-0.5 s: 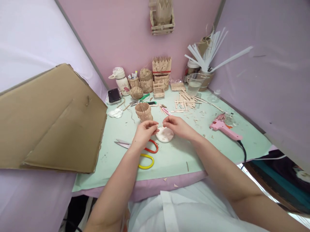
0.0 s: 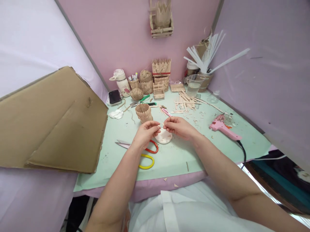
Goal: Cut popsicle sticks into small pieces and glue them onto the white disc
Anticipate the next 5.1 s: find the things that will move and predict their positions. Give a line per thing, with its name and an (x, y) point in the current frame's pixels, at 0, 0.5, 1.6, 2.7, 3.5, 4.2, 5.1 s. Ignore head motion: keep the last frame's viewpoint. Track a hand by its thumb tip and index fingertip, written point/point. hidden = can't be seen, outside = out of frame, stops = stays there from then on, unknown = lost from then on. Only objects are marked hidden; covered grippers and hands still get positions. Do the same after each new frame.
scissors with red and yellow handles: (134, 148) (134, 148) (134, 148) (134, 148) (134, 148) (134, 148) (175, 157)
short popsicle stick piece: hidden hidden hidden hidden hidden (129, 127) (145, 159)
left hand: (160, 126)/(160, 124) (157, 126)/(159, 125) (160, 126)/(158, 121) (142, 119)/(146, 126) (118, 116)/(122, 119) (131, 126)/(132, 123) (145, 156)/(144, 154)
right hand: (164, 123)/(165, 125) (166, 124)/(165, 125) (181, 115)/(179, 117) (175, 111)/(175, 108) (171, 108)/(171, 104) (144, 161)/(146, 152) (164, 195)/(161, 159)

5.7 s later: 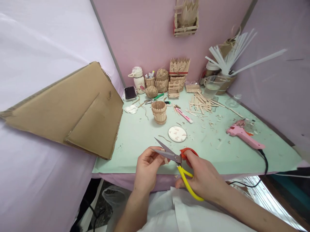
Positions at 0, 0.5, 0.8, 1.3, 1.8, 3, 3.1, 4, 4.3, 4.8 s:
scissors with red and yellow handles: (178, 160) (180, 162) (184, 164) (192, 159) (186, 162) (193, 170) (193, 169) (193, 172) (195, 163) (191, 168)
short popsicle stick piece: (165, 157) (167, 157) (169, 159) (169, 160) (168, 158) (170, 159) (170, 159) (170, 164) (168, 163) (166, 161)
left hand: (165, 154)/(163, 152) (167, 155)/(166, 152) (170, 156)/(170, 156) (171, 157)/(171, 157) (169, 155)/(169, 153) (173, 161)/(173, 161) (173, 161)/(174, 162) (172, 166)/(175, 165) (171, 162)/(172, 164) (169, 163)/(171, 162)
right hand: (177, 178)/(182, 162) (179, 175)/(186, 167) (185, 176)/(192, 171) (195, 169)/(200, 170) (187, 178)/(193, 168) (194, 180)/(201, 180) (193, 180)/(200, 179) (196, 180)/(203, 180) (199, 174)/(207, 174) (196, 179)/(198, 174)

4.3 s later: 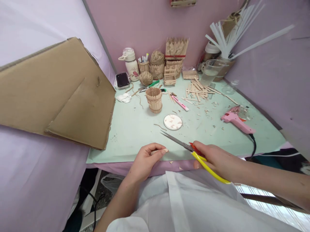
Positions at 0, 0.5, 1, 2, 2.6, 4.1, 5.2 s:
scissors with red and yellow handles: (190, 149) (185, 154) (187, 157) (191, 148) (184, 153) (186, 156) (186, 156)
right hand: (193, 159)/(200, 159) (189, 164)/(192, 159) (190, 166)/(194, 161) (193, 159)/(202, 159) (186, 163)/(192, 161) (189, 169)/(194, 164) (188, 168)/(194, 164)

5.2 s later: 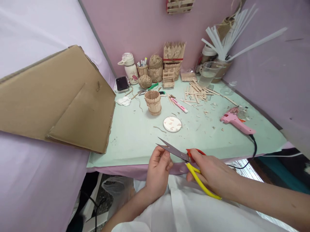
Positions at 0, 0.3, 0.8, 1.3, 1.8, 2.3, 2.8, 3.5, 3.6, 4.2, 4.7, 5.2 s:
scissors with red and yellow handles: (186, 159) (189, 154) (188, 156) (189, 158) (190, 156) (187, 154) (182, 155) (183, 157) (183, 157) (186, 149) (187, 155) (188, 156)
left hand: (167, 151)/(169, 154) (167, 149)/(170, 151) (168, 151)/(169, 150) (168, 152)/(170, 152) (169, 150)/(171, 153) (165, 147)/(168, 149) (162, 148)/(164, 153) (164, 149)/(164, 155) (164, 150)/(165, 154) (163, 147)/(168, 147) (166, 149)/(168, 152) (166, 151)/(169, 153)
right hand: (189, 170)/(194, 167) (191, 167)/(199, 166) (193, 169)/(197, 163) (193, 170)/(196, 167) (195, 164)/(201, 167) (189, 166)/(196, 163) (186, 168)/(191, 164) (188, 170)/(191, 166) (188, 169)/(190, 165) (187, 163)/(197, 162) (189, 166)/(196, 162) (192, 168)/(195, 163)

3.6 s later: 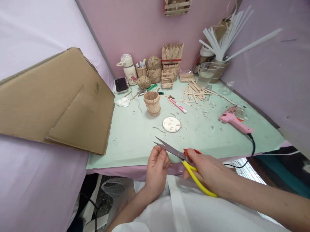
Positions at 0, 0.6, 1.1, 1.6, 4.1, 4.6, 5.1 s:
scissors with red and yellow handles: (183, 157) (186, 149) (186, 154) (187, 156) (193, 150) (192, 148) (191, 138)
short popsicle stick piece: (163, 148) (163, 148) (165, 149) (164, 149) (171, 151) (168, 149) (174, 152)
left hand: (163, 150)/(165, 155) (163, 148)/(167, 147) (166, 149)/(168, 152) (165, 151)/(169, 153) (171, 151)/(175, 154) (167, 147)/(172, 152) (172, 151)/(175, 159)
right hand: (188, 169)/(190, 165) (187, 163)/(197, 161) (189, 166)/(196, 162) (191, 167)/(195, 162) (198, 163)/(206, 164) (194, 160)/(204, 161) (176, 148)/(183, 145)

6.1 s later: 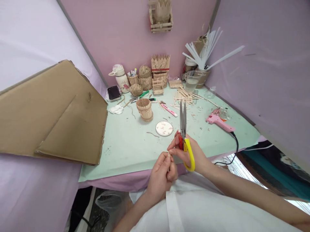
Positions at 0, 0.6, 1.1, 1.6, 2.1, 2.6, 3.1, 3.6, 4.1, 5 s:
scissors with red and yellow handles: (184, 136) (177, 156) (177, 158) (178, 152) (177, 156) (172, 158) (171, 158) (170, 160) (172, 160) (177, 156)
short popsicle stick piece: (169, 155) (160, 157) (164, 157) (167, 154) (166, 156) (163, 158) (161, 159) (162, 161) (164, 161) (153, 149)
left hand: (169, 155)/(172, 163) (162, 155)/(163, 157) (163, 153)/(165, 155) (166, 146)/(168, 151) (165, 149)/(167, 154) (162, 150)/(164, 156) (161, 151)/(163, 157) (162, 153)/(164, 160) (163, 153)/(165, 159) (156, 150)/(157, 150)
right hand: (170, 150)/(175, 146) (178, 171)/(188, 165) (179, 174)/(188, 166) (179, 168)/(189, 166) (180, 173)/(190, 172) (174, 170)/(184, 173) (172, 171)/(184, 174) (169, 170)/(182, 175) (171, 172)/(184, 176) (179, 168)/(189, 171)

